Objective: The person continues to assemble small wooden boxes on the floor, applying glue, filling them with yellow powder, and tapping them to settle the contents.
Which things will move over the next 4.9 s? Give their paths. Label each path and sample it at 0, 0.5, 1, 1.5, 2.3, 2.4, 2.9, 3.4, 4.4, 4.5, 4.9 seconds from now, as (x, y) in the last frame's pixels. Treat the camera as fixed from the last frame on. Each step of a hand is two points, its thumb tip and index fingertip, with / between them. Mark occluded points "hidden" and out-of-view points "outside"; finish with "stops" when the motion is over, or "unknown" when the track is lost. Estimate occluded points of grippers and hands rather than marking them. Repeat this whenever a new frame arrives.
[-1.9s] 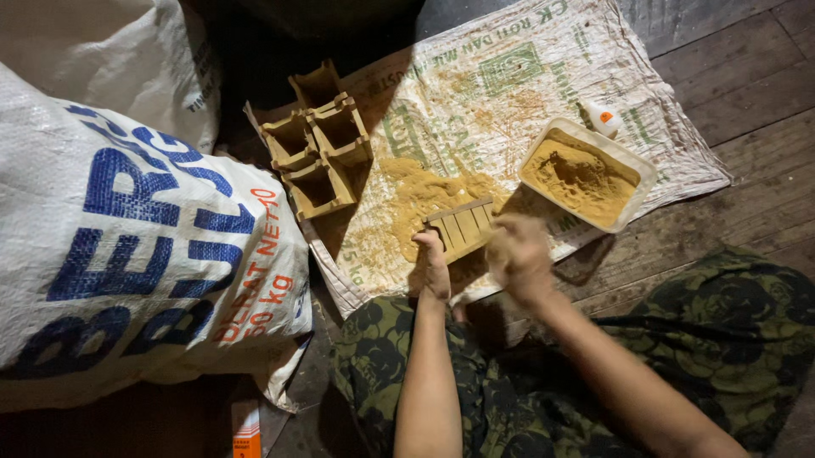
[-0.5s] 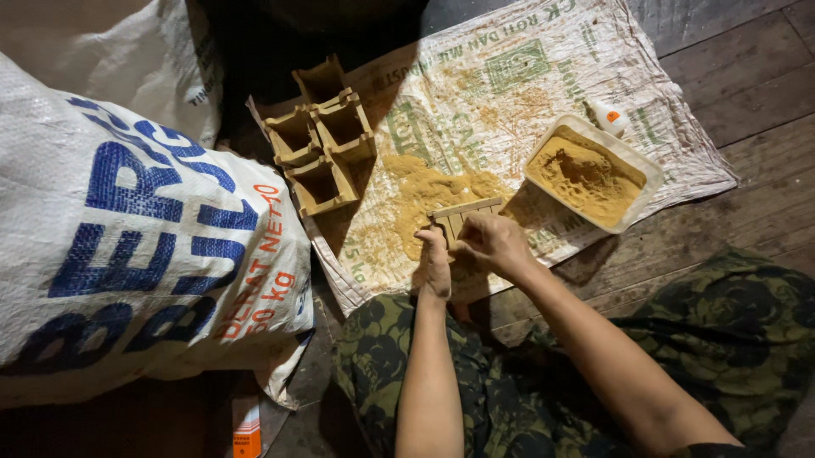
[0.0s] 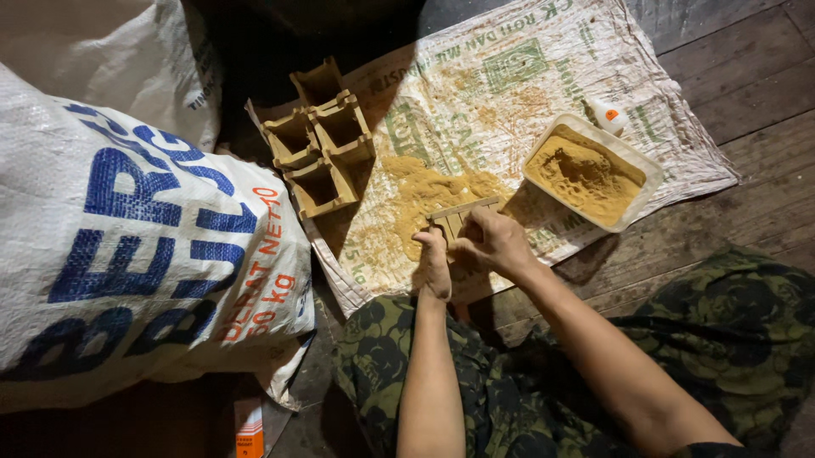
small slatted wooden box: (458, 225) (472, 230) (474, 241) (478, 243) (476, 243) stops
left hand: (429, 242)/(425, 224) (422, 242)/(435, 220) (445, 248)/(455, 236) (459, 246)/(449, 227) (462, 242)/(451, 219) stops
right hand: (458, 246)/(468, 232) (546, 188)/(549, 187) (567, 195)/(571, 194) (515, 229)/(519, 225) (501, 230)/(505, 215) (498, 229)/(504, 215) (566, 191)/(568, 184) (526, 220)/(527, 214) (495, 234)/(498, 220) (495, 233)/(497, 221) (485, 236)/(493, 223)

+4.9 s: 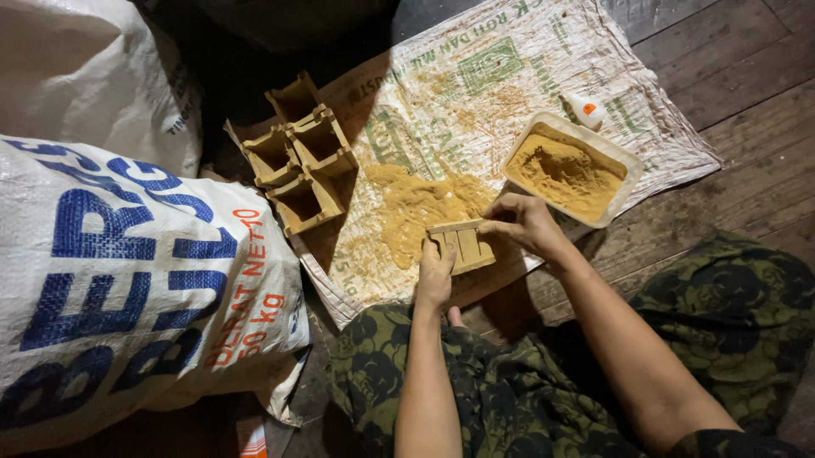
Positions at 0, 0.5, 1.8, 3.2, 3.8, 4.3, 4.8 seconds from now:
left hand: (454, 246)/(442, 221) (453, 247)/(442, 224) (461, 258)/(449, 232) (468, 249)/(453, 225) (467, 249)/(455, 232) stops
right hand: (472, 237)/(480, 224) (469, 225)/(476, 208) (504, 216)/(507, 212) (469, 224)/(479, 215) (537, 178)/(539, 181) (520, 200)/(525, 197) (466, 232)/(476, 219)

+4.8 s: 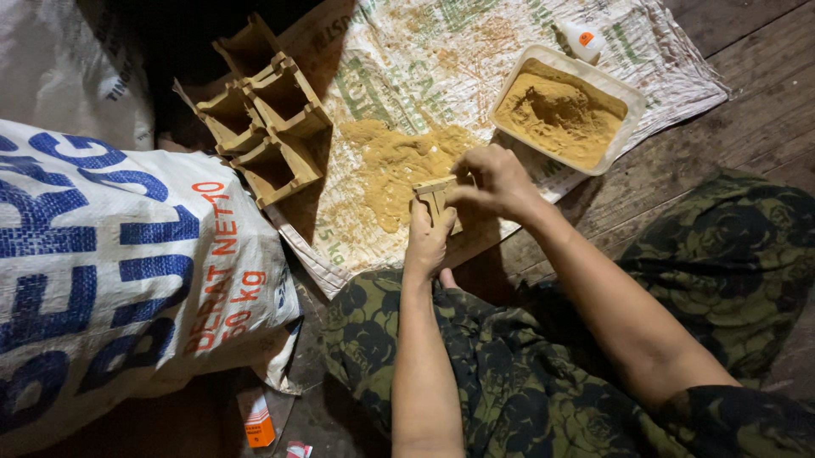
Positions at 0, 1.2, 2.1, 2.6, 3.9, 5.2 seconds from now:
small slatted wooden box: (441, 204) (455, 201) (439, 199) (458, 203) (441, 205) (439, 208)
left hand: (456, 208)/(442, 194) (447, 218)/(439, 209) (452, 215)/(449, 203) (452, 215)/(444, 204) (444, 225)/(448, 195) (446, 218)/(448, 189)
right hand: (448, 191)/(459, 175) (495, 155)/(498, 153) (438, 179)/(448, 170) (539, 140)/(542, 134) (423, 198)/(432, 180) (423, 194)/(432, 185)

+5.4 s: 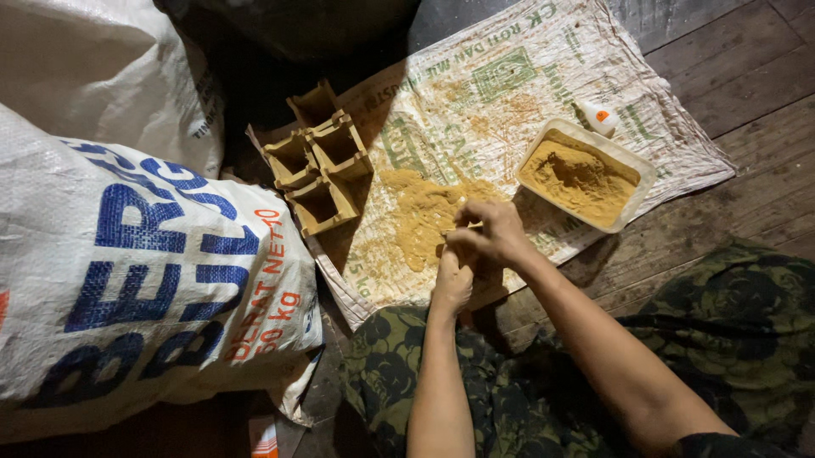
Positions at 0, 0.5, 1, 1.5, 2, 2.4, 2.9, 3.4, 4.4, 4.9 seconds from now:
small slatted wooden box: (466, 251) (481, 246) (481, 247) (463, 248) (463, 245) (483, 245) (482, 242) (481, 243) (477, 243) (469, 247)
left hand: (468, 265)/(472, 243) (478, 256)/(471, 243) (478, 256)/(470, 238) (477, 250)/(472, 233) (465, 265)/(461, 249) (474, 257)/(465, 241) (478, 255)/(469, 243) stops
right hand: (449, 231)/(459, 224) (554, 189)/(558, 183) (502, 212)/(505, 209) (455, 228)/(460, 221) (449, 223)/(459, 221) (565, 177)/(569, 176) (560, 196)/(562, 194) (499, 220)/(504, 213) (494, 217)/(501, 203) (479, 224)/(488, 209)

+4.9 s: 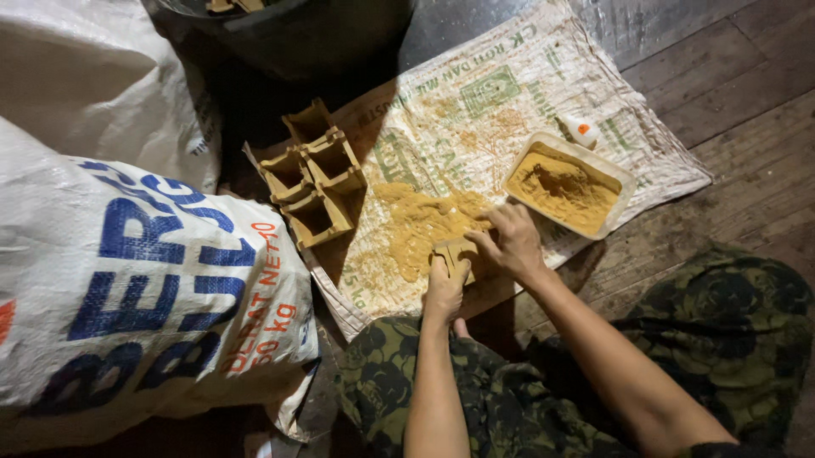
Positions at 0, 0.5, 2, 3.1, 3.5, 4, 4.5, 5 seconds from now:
small slatted wooden box: (462, 258) (473, 255) (478, 267) stops
left hand: (471, 261)/(461, 248) (443, 252)/(439, 251) (410, 278)/(392, 275) (498, 285)/(464, 271) (472, 283)/(466, 276) (496, 311)/(501, 284) (544, 329)/(521, 268) (432, 299)/(420, 288)
right hand: (471, 236)/(479, 221) (529, 237)/(528, 233) (571, 249)/(570, 245) (505, 301)/(500, 287) (533, 275)/(538, 272) (563, 256)/(539, 220) (557, 221)/(499, 242) outside

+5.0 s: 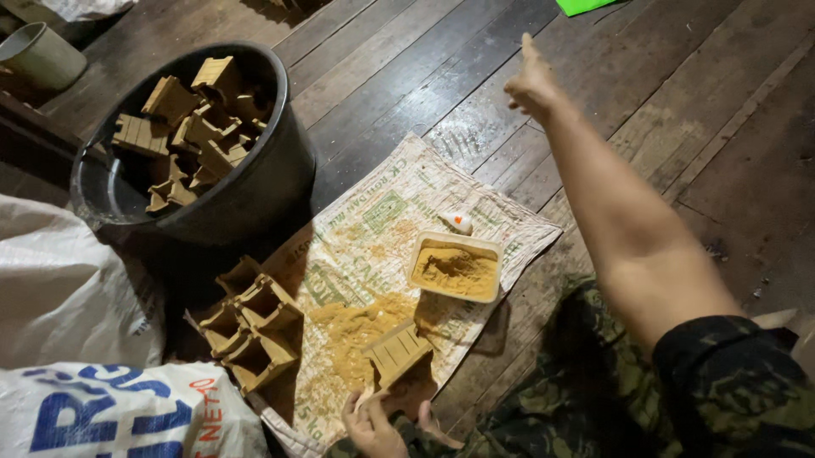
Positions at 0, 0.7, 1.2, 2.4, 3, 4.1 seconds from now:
left hand: (370, 398)/(358, 391) (357, 399)/(340, 402) (356, 394)/(340, 398) (357, 403)/(335, 406) (357, 396)/(337, 401) (357, 394)/(338, 397)
right hand: (507, 92)/(530, 37) (537, 53)/(536, 8) (530, 63)/(542, 27) (526, 71)/(521, 70) (540, 56)/(541, 16) (527, 59)/(534, 43)

